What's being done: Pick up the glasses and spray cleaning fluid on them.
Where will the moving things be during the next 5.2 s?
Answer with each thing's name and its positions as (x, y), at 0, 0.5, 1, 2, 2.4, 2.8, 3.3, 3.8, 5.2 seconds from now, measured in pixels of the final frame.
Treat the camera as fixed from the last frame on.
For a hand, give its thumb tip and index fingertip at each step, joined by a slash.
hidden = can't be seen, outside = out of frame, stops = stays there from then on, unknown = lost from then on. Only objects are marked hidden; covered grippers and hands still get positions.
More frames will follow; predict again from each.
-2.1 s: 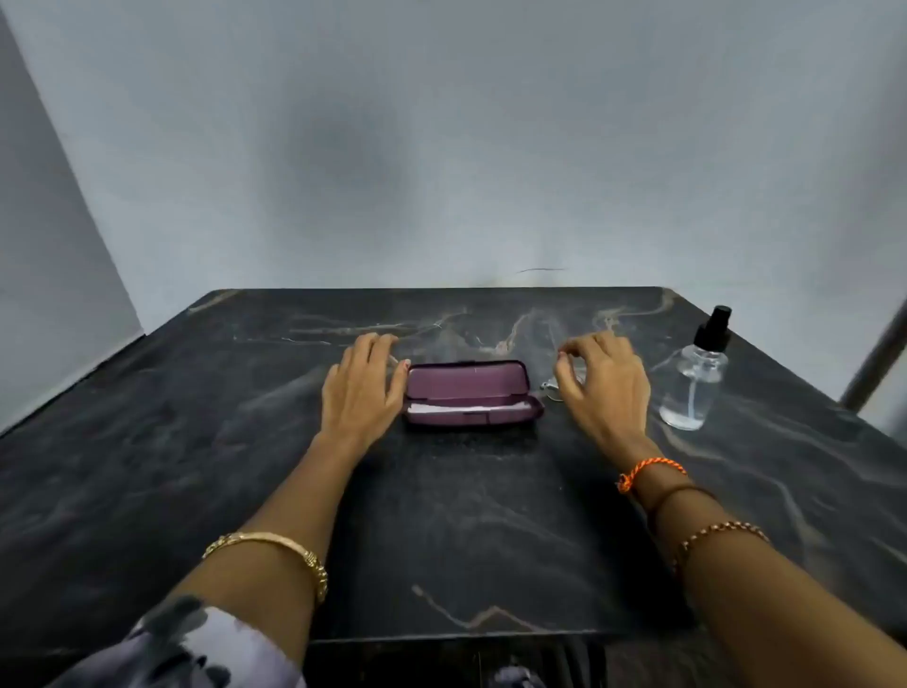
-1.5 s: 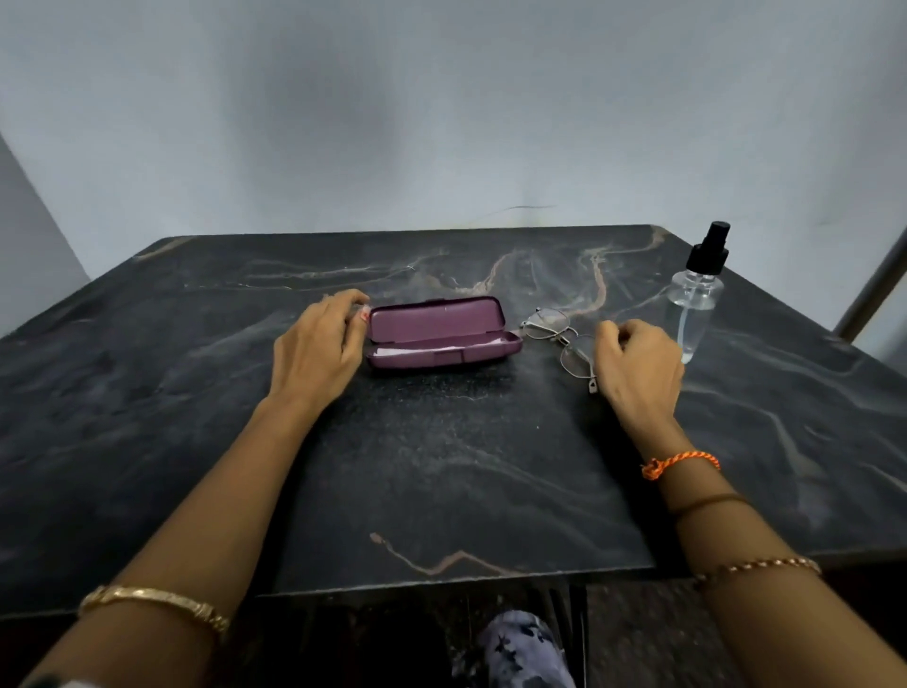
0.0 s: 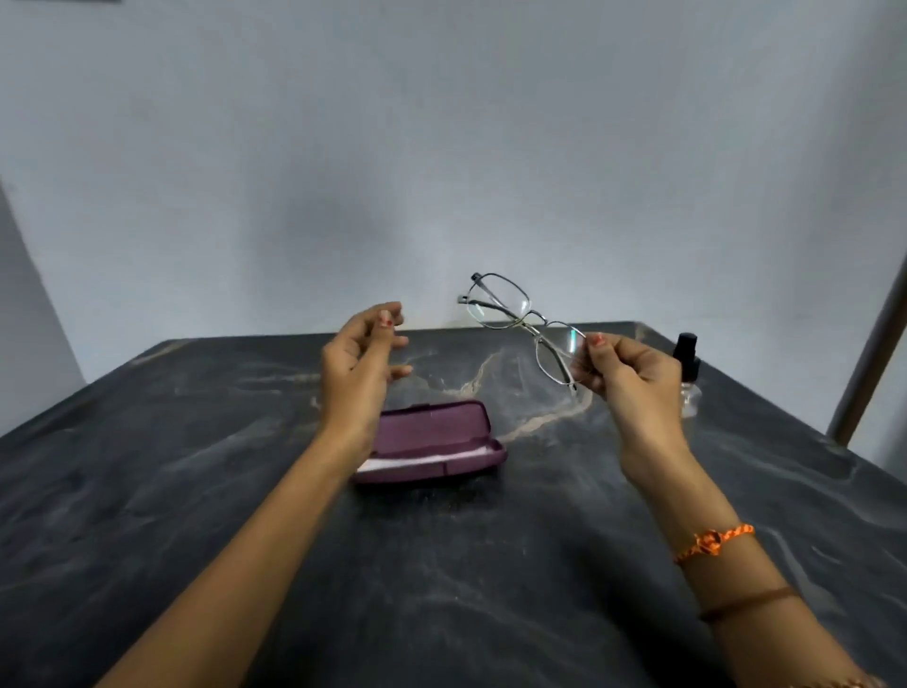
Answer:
metal-framed eyeglasses: (527, 325) (487, 343) (495, 341) (546, 318) (517, 327) (518, 344) (552, 352) (584, 321) (559, 324)
clear spray bottle with black nozzle: (687, 386) (687, 386) (687, 386) (687, 386) (687, 386) (687, 386) (687, 386) (687, 386) (597, 364)
left hand: (382, 312)/(397, 303) (412, 309)/(439, 317) (415, 329)/(428, 325) (464, 330)/(463, 311) (434, 319)/(424, 279) (440, 339)/(431, 312) (475, 358)/(469, 347) (514, 332)/(507, 320) (497, 321)/(488, 310)
right hand: (590, 334)/(574, 339) (551, 327)/(543, 335) (575, 337)/(561, 336) (632, 295)/(628, 308) (604, 317)/(595, 320) (605, 330)/(599, 320) (642, 322)/(651, 299) (634, 357)/(686, 316) (575, 379)/(586, 299)

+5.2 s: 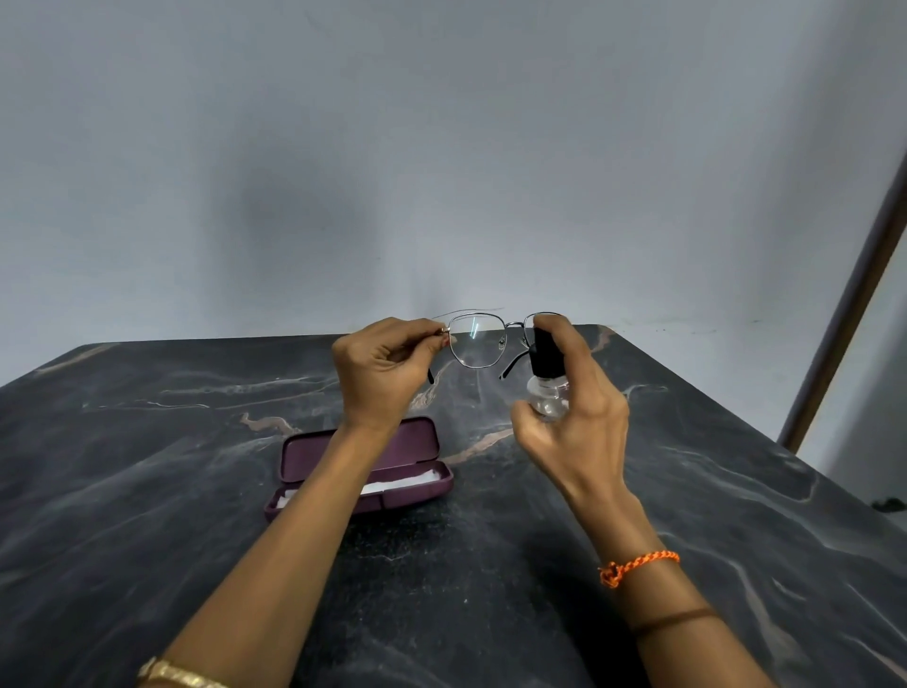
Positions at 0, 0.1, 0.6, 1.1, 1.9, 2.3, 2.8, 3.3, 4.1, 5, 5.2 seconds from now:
metal-framed eyeglasses: (512, 339) (511, 339) (508, 338) (510, 341) (502, 333) (488, 331) (476, 338) (497, 351) (511, 362) (467, 331) (399, 329)
clear spray bottle with black nozzle: (547, 393) (555, 387) (553, 387) (607, 379) (623, 387) (602, 401) (596, 405) (545, 402) (550, 407) (579, 406) (582, 419)
left hand: (444, 335)/(434, 323) (443, 335)/(433, 323) (440, 336)/(430, 325) (443, 335)/(432, 322) (434, 335)/(421, 321) (422, 335)/(397, 305) (423, 333)/(400, 307) (452, 344)/(446, 334) (465, 351)/(461, 346) (407, 326)/(386, 302) (333, 321)/(302, 300)
right hand: (528, 401)/(538, 314) (532, 392)/(552, 298) (530, 394)/(547, 299) (590, 397)/(615, 302) (597, 400)/(648, 309) (568, 403)/(611, 328) (570, 397)/(606, 335) (522, 403)/(532, 334) (526, 402)/(537, 342) (535, 392)/(614, 339) (556, 375)/(624, 340)

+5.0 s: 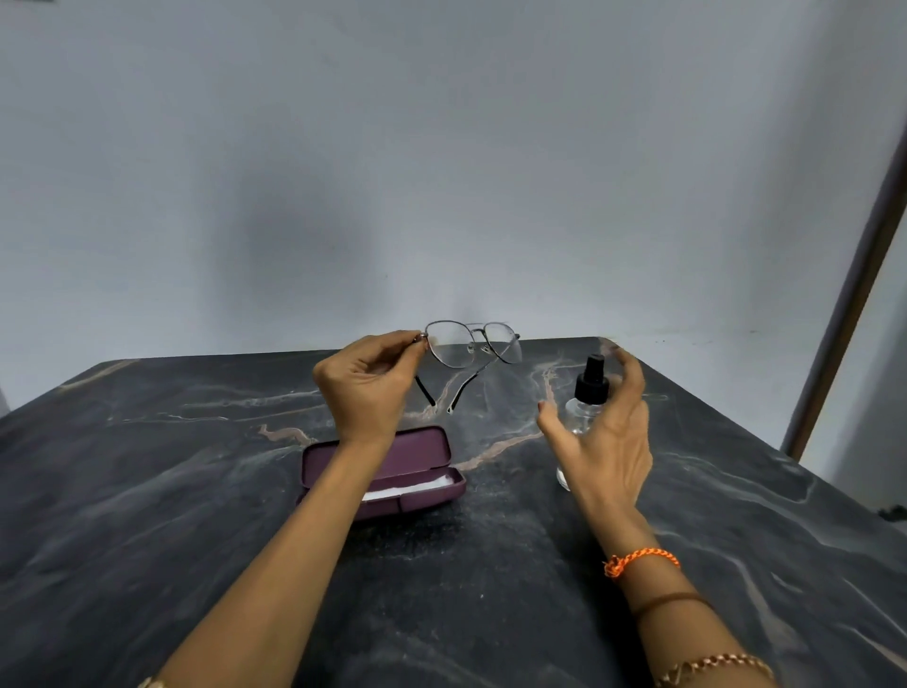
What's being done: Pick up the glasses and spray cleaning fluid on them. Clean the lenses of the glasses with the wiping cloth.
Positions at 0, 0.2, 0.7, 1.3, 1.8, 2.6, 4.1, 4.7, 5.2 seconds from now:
metal-framed eyeglasses: (476, 343) (414, 341) (277, 343) (290, 363) (304, 365) (321, 367) (402, 405) (408, 414) (396, 412)
white wiping cloth: (397, 491) (397, 491) (397, 491) (378, 491) (381, 492) (422, 398) (446, 389) (454, 387) (439, 405)
left hand: (421, 339)/(401, 317) (353, 335)/(325, 315) (215, 356)/(183, 338) (228, 364)/(201, 351) (236, 367)/(208, 350) (247, 372)/(215, 346) (336, 414)/(328, 399) (338, 420)/(334, 407) (324, 412)/(320, 399)
right hand: (541, 400)/(614, 349) (560, 382)/(623, 350) (428, 429)/(424, 425) (417, 485)/(446, 477) (419, 476)/(429, 484) (444, 376)/(420, 379) (440, 377)/(442, 379) (463, 359)/(443, 377) (442, 363)/(422, 393)

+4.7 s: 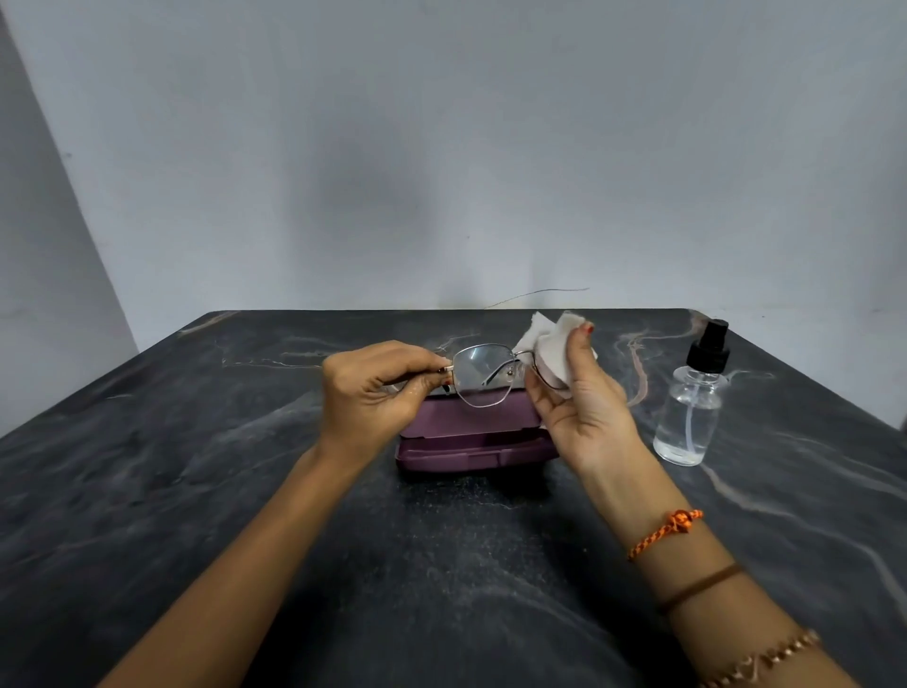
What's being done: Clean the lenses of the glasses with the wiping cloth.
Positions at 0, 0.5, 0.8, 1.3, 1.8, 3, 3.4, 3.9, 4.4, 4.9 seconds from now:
metal-framed eyeglasses: (517, 369) (505, 366) (508, 362) (503, 353) (495, 353) (503, 348) (501, 355) (504, 352) (505, 357) (518, 354)
white wiping cloth: (553, 348) (536, 364) (542, 356) (542, 334) (532, 348) (547, 341) (542, 343) (545, 340) (543, 344) (563, 325)
left hand: (448, 370)/(445, 357) (435, 361)/(433, 349) (440, 358)/(434, 345) (434, 352)/(428, 338) (424, 343)/(418, 330) (429, 351)/(425, 330) (427, 351)/(423, 335) (430, 355)/(427, 339) (431, 353)/(427, 337) (430, 362)/(435, 349)
right hand: (571, 318)/(548, 335) (549, 321)/(526, 350) (577, 309)/(531, 343) (543, 329)/(543, 331) (531, 340)/(539, 335) (545, 326)/(550, 318) (540, 329)/(541, 327) (542, 325)/(547, 314) (536, 334)/(549, 321) (563, 307)/(563, 298)

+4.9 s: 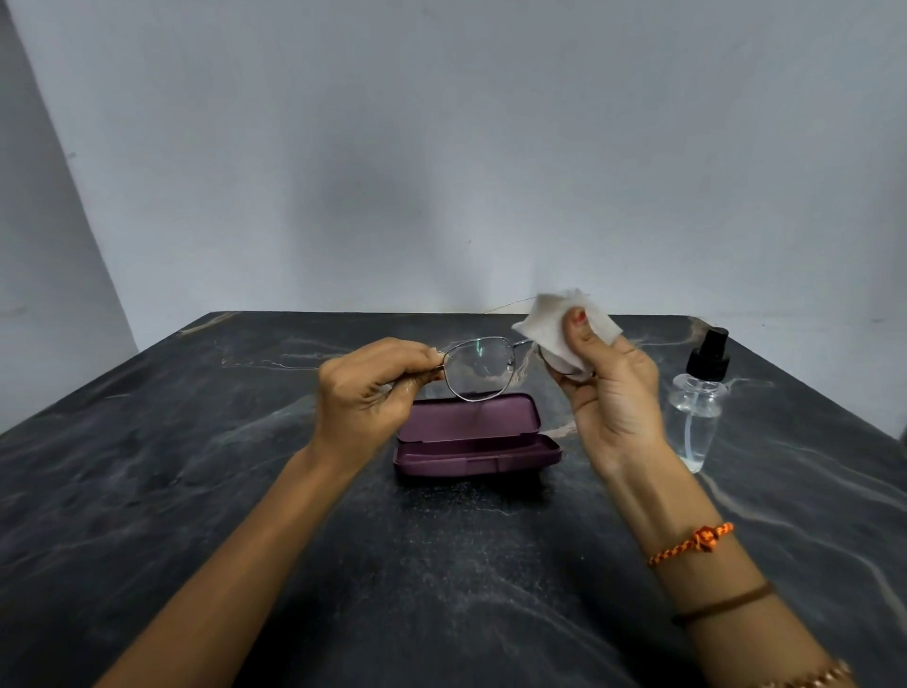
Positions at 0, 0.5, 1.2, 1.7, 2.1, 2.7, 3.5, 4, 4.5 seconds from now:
metal-framed eyeglasses: (517, 359) (496, 358) (499, 353) (507, 343) (516, 361) (504, 362) (480, 345) (445, 324) (468, 331)
white wiping cloth: (563, 331) (540, 346) (540, 356) (550, 348) (558, 329) (542, 348) (540, 358) (525, 360) (495, 364)
left hand: (430, 366)/(435, 353) (427, 357)/(427, 345) (419, 353)/(418, 341) (418, 359)/(424, 348) (428, 368)/(431, 360) (425, 367)/(428, 359) (394, 337)/(385, 314) (368, 319)/(342, 288) (392, 322)/(371, 296)
right hand: (563, 312)/(563, 303) (537, 347)/(546, 323) (537, 357)/(543, 330) (538, 340)/(560, 307) (562, 322)/(554, 322) (533, 340)/(543, 320) (531, 353)/(527, 349) (528, 340)/(515, 346) (503, 343)/(482, 349)

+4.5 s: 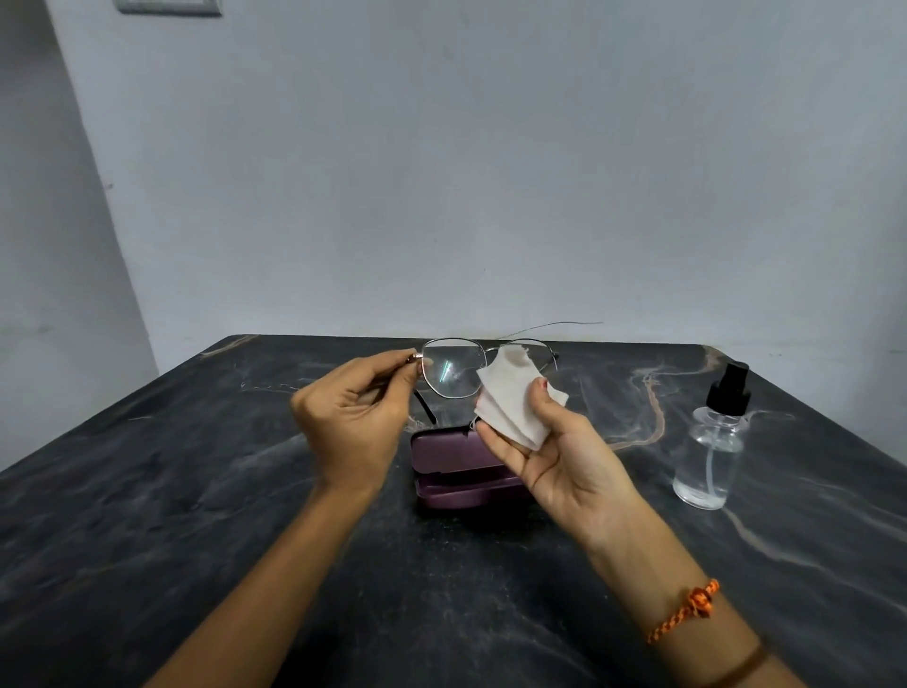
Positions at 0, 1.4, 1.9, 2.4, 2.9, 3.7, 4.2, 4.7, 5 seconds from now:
metal-framed eyeglasses: (490, 363) (565, 379) (577, 397) (575, 386) (579, 388) (575, 394) (563, 361) (576, 376) (578, 370)
white wiping cloth: (516, 396) (504, 391) (511, 392) (509, 397) (504, 402) (497, 409) (537, 392) (516, 395) (541, 388)
left hand: (417, 353)/(397, 328) (455, 398)/(472, 392) (461, 399)/(476, 389) (459, 394)/(472, 383) (453, 393)/(474, 394) (445, 395)/(461, 407) (477, 399)/(477, 385) (457, 401)/(482, 392) (481, 403)/(485, 388)
right hand: (524, 375)/(503, 380) (517, 384)/(510, 381) (520, 387)/(518, 364) (520, 388)/(520, 372) (511, 399)/(513, 384) (491, 410)/(497, 385) (530, 372)/(532, 378) (520, 391)/(516, 373) (535, 372)/(538, 371)

